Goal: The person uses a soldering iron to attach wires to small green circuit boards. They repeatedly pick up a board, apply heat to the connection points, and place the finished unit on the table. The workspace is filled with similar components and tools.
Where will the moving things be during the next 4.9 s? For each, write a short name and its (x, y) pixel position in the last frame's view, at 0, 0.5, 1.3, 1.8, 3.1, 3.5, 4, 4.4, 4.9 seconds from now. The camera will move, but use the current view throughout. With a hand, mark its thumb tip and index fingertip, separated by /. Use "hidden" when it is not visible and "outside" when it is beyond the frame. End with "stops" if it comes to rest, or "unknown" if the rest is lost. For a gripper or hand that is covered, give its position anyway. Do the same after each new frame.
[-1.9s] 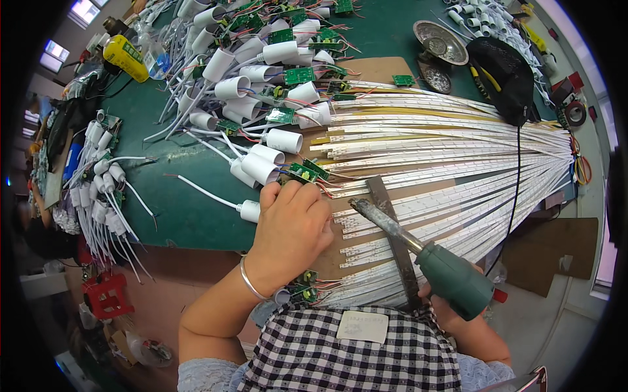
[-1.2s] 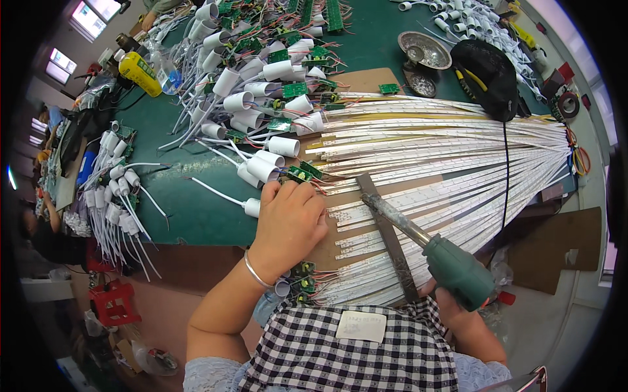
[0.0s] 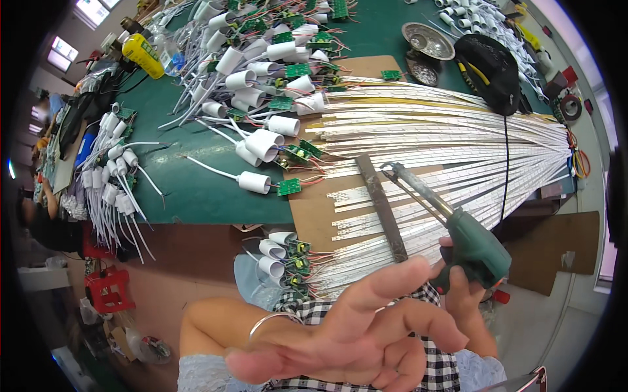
green soldering gun: (463, 231) (463, 230) (464, 224) (468, 218) (444, 247) (435, 257) (422, 252) (423, 248) (437, 216)
white cap with cable and circuit board: hidden hidden hidden (135, 83) (240, 219) (242, 213) (245, 205) stops
left hand: (207, 341)/(391, 237) (225, 338)/(397, 240) (294, 87)/(295, 78) (116, 54)/(119, 42) (312, 224)/(314, 217) (304, 199)/(312, 191) (315, 211)/(322, 206) (316, 206)/(318, 200) (318, 214)/(318, 211)
right hand: (449, 268)/(457, 235) (450, 268)/(458, 233) (452, 261)/(461, 226) (455, 255)/(459, 222) (439, 281)/(436, 248) (428, 285)/(421, 262) (416, 280)/(410, 253) (422, 278)/(411, 254) (427, 264)/(412, 227)

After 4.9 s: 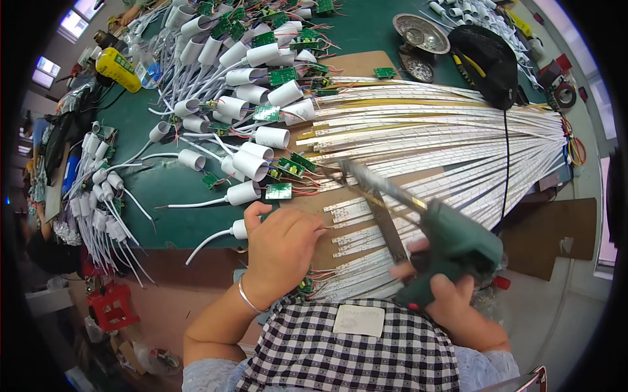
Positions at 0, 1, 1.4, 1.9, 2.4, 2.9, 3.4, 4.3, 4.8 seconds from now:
green soldering gun: (442, 225) (451, 261) (421, 264) (414, 263) (411, 263) (425, 259) (420, 258) (409, 260) (413, 258)
white cap with cable and circuit board: (240, 229) (241, 216) stops
left hand: (317, 229)/(317, 227) (314, 213)/(311, 214) (317, 214)/(314, 215) stops
right hand: (434, 278)/(415, 236) (434, 297)/(435, 259) (417, 291)/(412, 267) (412, 295)/(405, 278) (409, 294)/(403, 276) (418, 297)/(414, 278) (415, 297)/(411, 278) (408, 293)/(403, 275) (412, 292)/(407, 270)

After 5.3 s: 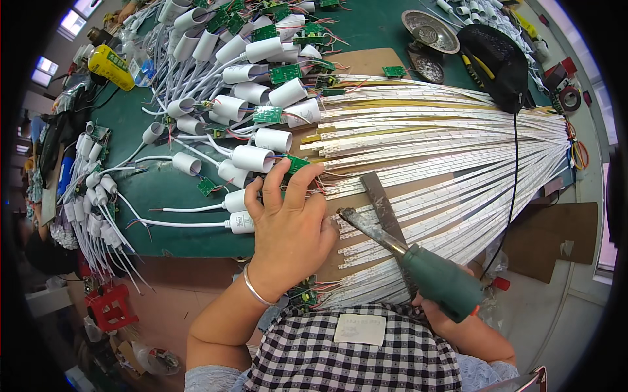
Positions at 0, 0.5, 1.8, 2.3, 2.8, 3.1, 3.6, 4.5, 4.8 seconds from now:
green soldering gun: (420, 266) (425, 266) (436, 262) (431, 264) (431, 265) (432, 265) (419, 268) (455, 262) (459, 265)
left hand: (319, 222)/(316, 220) (320, 220)/(316, 220) (318, 240)/(319, 234) (320, 226)/(318, 221) (322, 226)/(324, 223) (325, 228)/(327, 222) (324, 233)/(327, 224) (327, 222)/(328, 219) (324, 223)/(329, 215)
right hand: (419, 298)/(413, 272) (420, 298)/(414, 275) (431, 298)/(428, 277) (431, 294)/(424, 276) (427, 297)/(424, 282) (431, 291)/(425, 274) (418, 299)/(413, 281) (441, 296)/(438, 291) (452, 299)/(450, 270)

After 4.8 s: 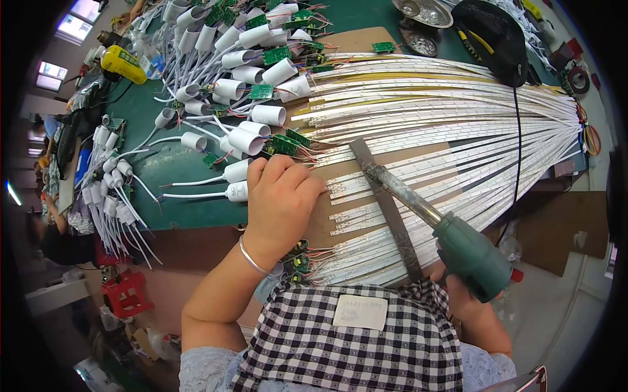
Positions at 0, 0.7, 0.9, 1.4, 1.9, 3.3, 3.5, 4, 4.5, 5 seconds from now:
green soldering gun: (455, 238) (458, 230) (460, 228) (465, 222) (470, 218) (443, 232) (440, 233) (422, 242) (415, 241) (412, 240)
white cap with cable and circuit board: (194, 142) (194, 142) (194, 142) (192, 141) (190, 139) (248, 182) stops
left hand: (317, 191)/(321, 183) (294, 159)/(302, 151) (297, 166)/(300, 157) (230, 124)/(227, 117) (225, 163)/(221, 152) (319, 204)/(325, 196) stops
right hand: (448, 276)/(445, 243) (443, 263)/(445, 247) (444, 262)/(445, 245) (453, 264)/(457, 225) (456, 259)/(457, 224) (427, 271)/(429, 251) (426, 272)/(427, 253) (420, 273)/(416, 250) (415, 272)/(413, 249) (413, 270)/(408, 253)

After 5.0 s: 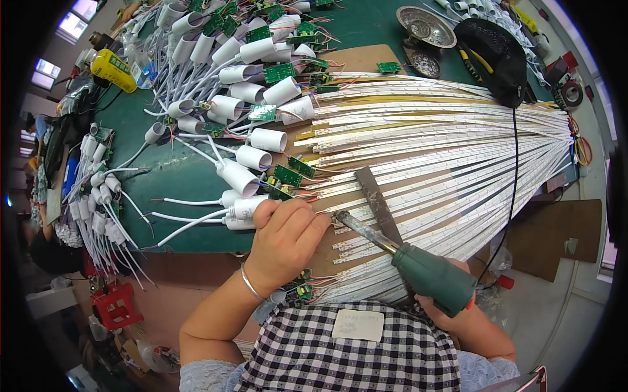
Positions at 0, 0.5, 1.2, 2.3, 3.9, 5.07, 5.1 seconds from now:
green soldering gun: (413, 264) (416, 265) (429, 264) (414, 268) (431, 261) stops
white cap with cable and circuit board: (246, 209) (246, 208) (245, 206) (245, 207) (243, 208) (234, 200) (234, 200)
left hand: (318, 232)/(323, 219) (318, 232)/(323, 218) (315, 226)/(324, 219) (316, 231)/(323, 219) (315, 227)/(324, 221) (324, 218)/(326, 214) (324, 219)/(326, 215)
right hand: (414, 292)/(409, 277) (417, 295)/(414, 275) (423, 299)/(422, 281) (414, 294)/(409, 280) (426, 298)/(426, 284) (427, 297)/(426, 278) (427, 296)/(426, 278)

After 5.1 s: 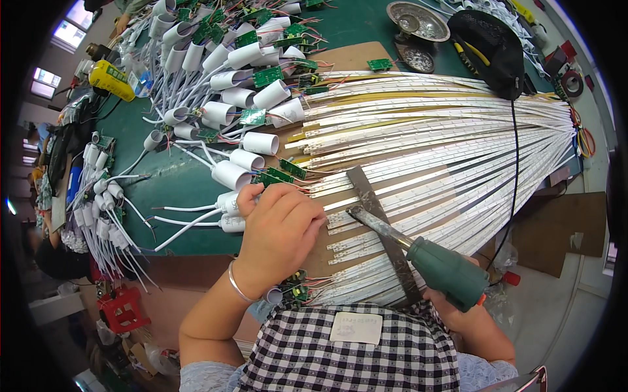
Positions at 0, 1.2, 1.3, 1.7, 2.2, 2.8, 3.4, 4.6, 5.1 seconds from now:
green soldering gun: (428, 259) (426, 264) (420, 264) (413, 264) (443, 260) (467, 259) (470, 252) (439, 258) (430, 263)
white cap with cable and circuit board: (232, 203) (240, 203) (241, 204) (242, 203) (244, 201) (243, 195) (247, 200) hidden hidden
white cap with cable and circuit board: (218, 114) (218, 114) (218, 114) (218, 114) (218, 114) (218, 114) hidden (236, 208) (236, 209)
left hand: (318, 219)/(319, 215) (319, 222)/(319, 219) (319, 222)/(319, 219) (319, 223)/(319, 218) (320, 221)/(319, 218) (319, 217)/(319, 214) (280, 108)/(279, 102) (320, 230)/(320, 228) (317, 227)/(316, 227)
right hand: (426, 295)/(424, 277) (425, 293)/(418, 276) (421, 294)/(414, 277) (416, 295)/(408, 280) (433, 292)/(428, 277) (456, 295)/(458, 261) (456, 293)/(457, 254) (429, 294)/(428, 278) (423, 299)/(420, 282)

